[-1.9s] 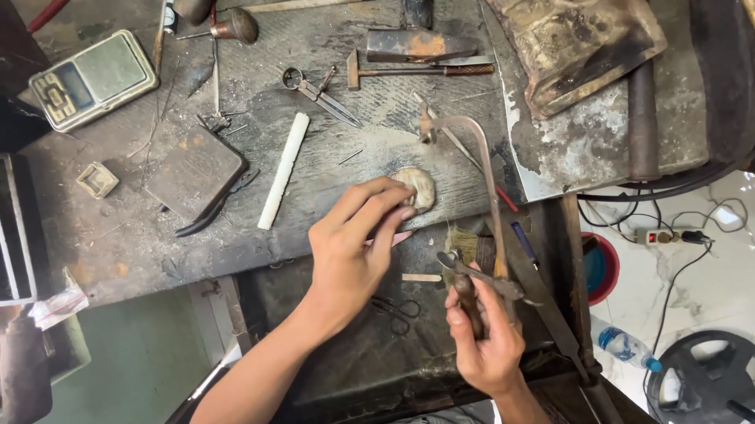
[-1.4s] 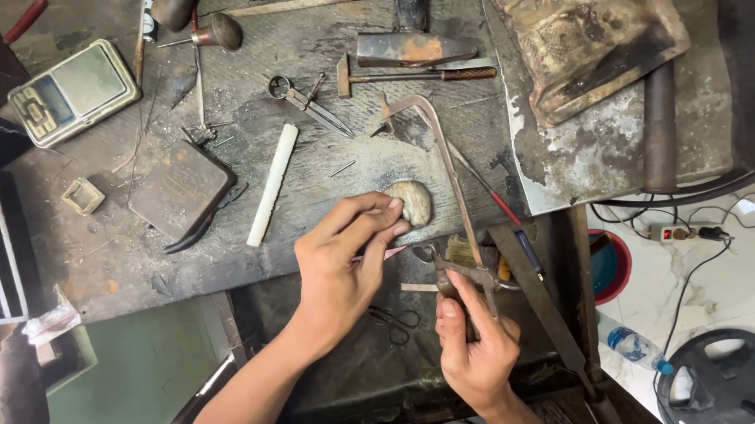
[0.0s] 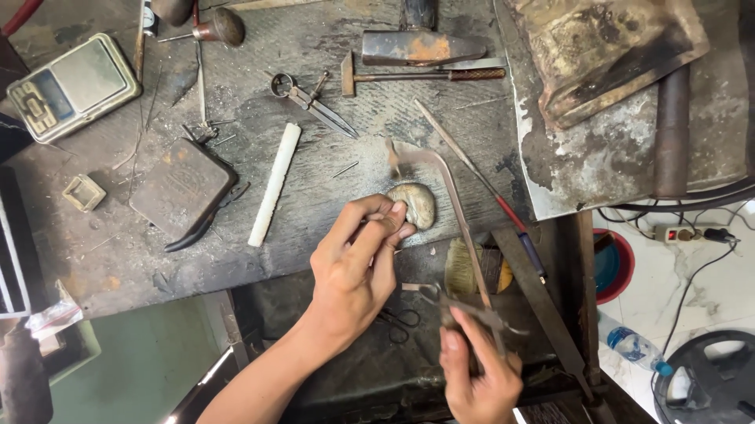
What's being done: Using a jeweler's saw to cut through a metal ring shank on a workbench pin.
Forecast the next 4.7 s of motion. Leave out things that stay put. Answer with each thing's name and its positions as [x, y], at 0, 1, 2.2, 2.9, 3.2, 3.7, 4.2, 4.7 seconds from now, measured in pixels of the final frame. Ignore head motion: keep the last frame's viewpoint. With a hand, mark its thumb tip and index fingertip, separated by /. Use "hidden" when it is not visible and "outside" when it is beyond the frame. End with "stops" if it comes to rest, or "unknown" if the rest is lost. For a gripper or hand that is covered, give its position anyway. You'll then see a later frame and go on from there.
jeweler's saw: [465, 230] [459, 222] [464, 230] [467, 237] [465, 232] [468, 243] [453, 209] [461, 246]
right hand: [451, 338]/[454, 313] [449, 335]/[450, 307] [465, 343]/[463, 314] [465, 353]/[468, 326] [463, 349]/[465, 318] [467, 360]/[470, 333] [447, 320]/[449, 292] [453, 349]/[456, 325]

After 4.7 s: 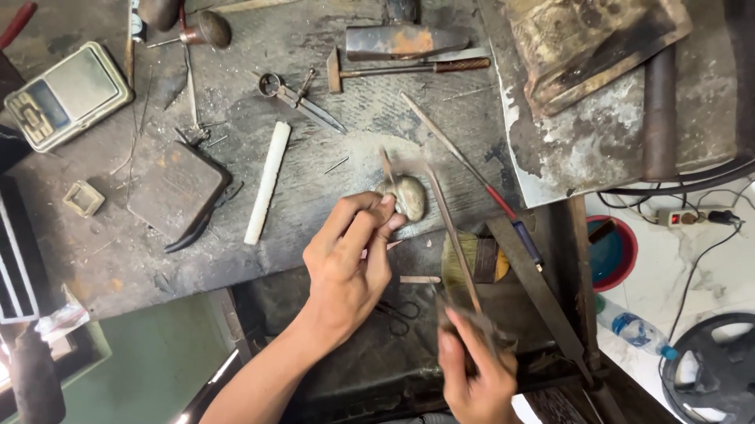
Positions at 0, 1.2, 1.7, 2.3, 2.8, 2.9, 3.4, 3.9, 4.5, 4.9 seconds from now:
jeweler's saw: [452, 236] [447, 216] [444, 212] [444, 194] [451, 227] [456, 230] [459, 229] [456, 226] [449, 218] [456, 236]
right hand: [447, 337]/[450, 314] [444, 324]/[448, 298] [438, 322]/[443, 293] [438, 308]/[439, 280] [442, 331]/[447, 306] [449, 337]/[452, 311] [445, 333]/[448, 306] [450, 337]/[453, 311] [445, 331]/[449, 303] [451, 344]/[455, 317]

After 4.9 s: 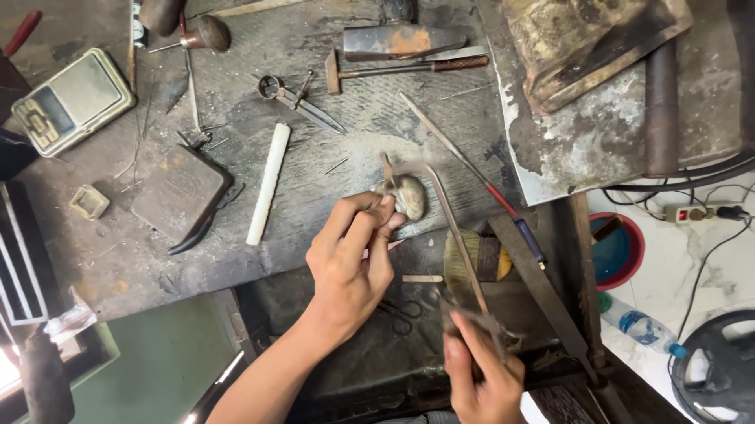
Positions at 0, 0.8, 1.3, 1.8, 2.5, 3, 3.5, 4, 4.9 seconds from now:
jeweler's saw: [457, 236] [456, 232] [443, 194] [453, 233] [452, 232] [454, 228] [443, 191] [452, 234] [456, 233]
left hand: [388, 210]/[389, 213] [380, 213]/[393, 214] [384, 213]/[391, 214] [385, 213]/[390, 219] [388, 212]/[388, 224] [389, 215]/[388, 220] [389, 213]/[384, 225] [388, 212]/[386, 225] [390, 216]/[386, 232]
right hand: [453, 343]/[456, 316] [451, 337]/[452, 309] [436, 308]/[438, 279] [446, 339]/[452, 313] [445, 336]/[451, 311] [447, 333]/[450, 307] [434, 304]/[437, 276] [447, 335]/[451, 312] [438, 336]/[447, 309]

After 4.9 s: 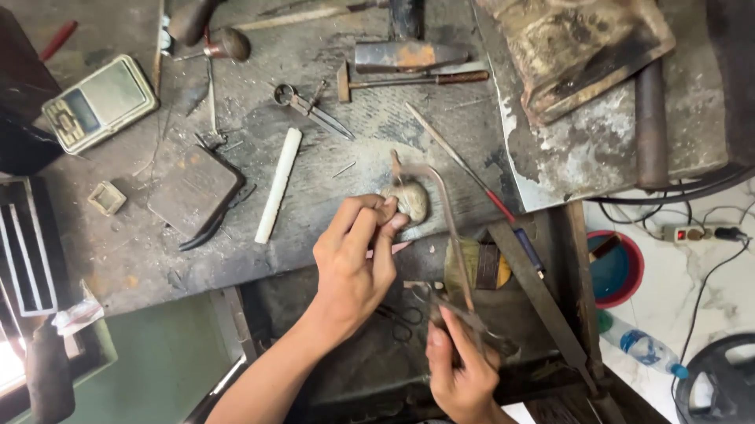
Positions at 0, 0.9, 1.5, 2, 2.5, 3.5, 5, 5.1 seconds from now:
jeweler's saw: [454, 236] [587, 200] [594, 200] [548, 214] [441, 208] [461, 205] [444, 168] [443, 168]
small silver ring: hidden [378, 210] [342, 205] [342, 205] [342, 205] [342, 205] [402, 204] [402, 203]
white wax stick: [278, 186] [278, 186] [278, 186] [278, 183] [374, 239] [271, 161] [276, 164] [276, 164]
left hand: [392, 213]/[388, 228] [364, 228]/[346, 185] [333, 220]/[330, 196] [273, 200]/[262, 184] [351, 247]/[371, 229] [267, 192]/[261, 175] [389, 209]/[394, 205] [388, 207]/[392, 206]
right hand: [437, 335]/[445, 309] [496, 289]/[510, 269] [507, 289]/[523, 267] [475, 297]/[494, 281] [418, 309]/[432, 287] [429, 301]/[440, 280] [434, 280]/[439, 251] [434, 279]/[439, 251]

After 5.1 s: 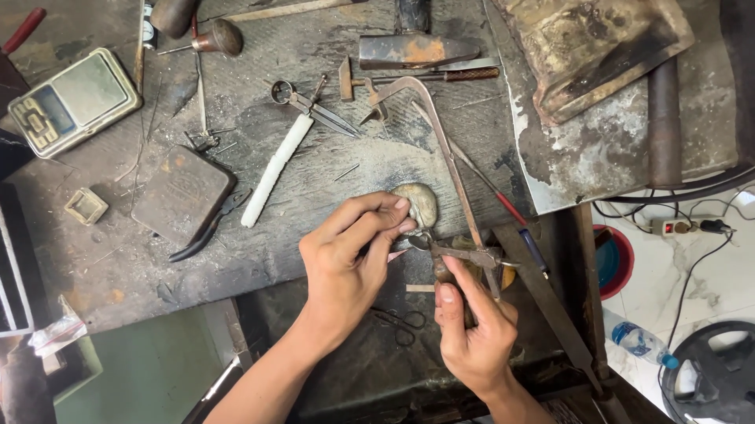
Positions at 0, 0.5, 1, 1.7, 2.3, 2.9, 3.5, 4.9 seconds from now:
jeweler's saw: [454, 174] [461, 186] [468, 206] [472, 224] [465, 216] [469, 209] [471, 222] [472, 220]
right hand: [446, 291]/[450, 261] [443, 303]/[447, 273] [452, 324]/[458, 294] [470, 345]/[472, 314] [461, 340]/[463, 305] [463, 335]/[465, 303] [461, 344]/[464, 311] [461, 346]/[466, 311]

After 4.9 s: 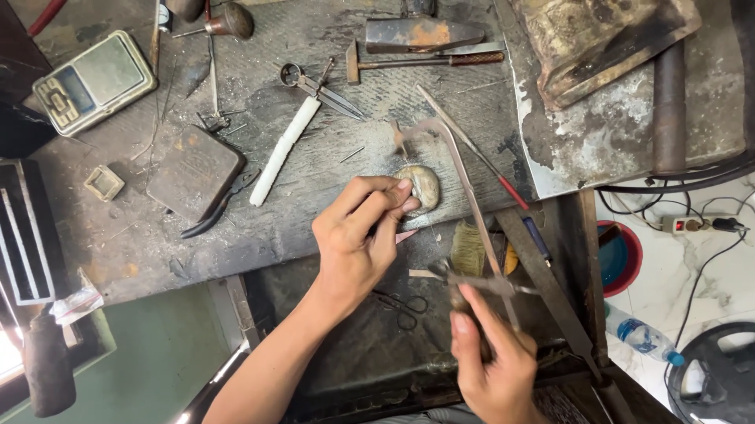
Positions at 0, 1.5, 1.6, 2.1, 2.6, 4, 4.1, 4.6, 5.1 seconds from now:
jeweler's saw: [473, 203] [474, 206] [464, 174] [463, 174] [475, 211] [470, 213] [475, 219] [473, 207] [462, 180]
right hand: [459, 324]/[466, 291] [454, 325]/[461, 296] [445, 294]/[451, 262] [444, 294]/[451, 264] [455, 322]/[461, 293] [448, 320]/[455, 291] [455, 329]/[463, 302] [454, 318]/[458, 290] [445, 296]/[450, 267]

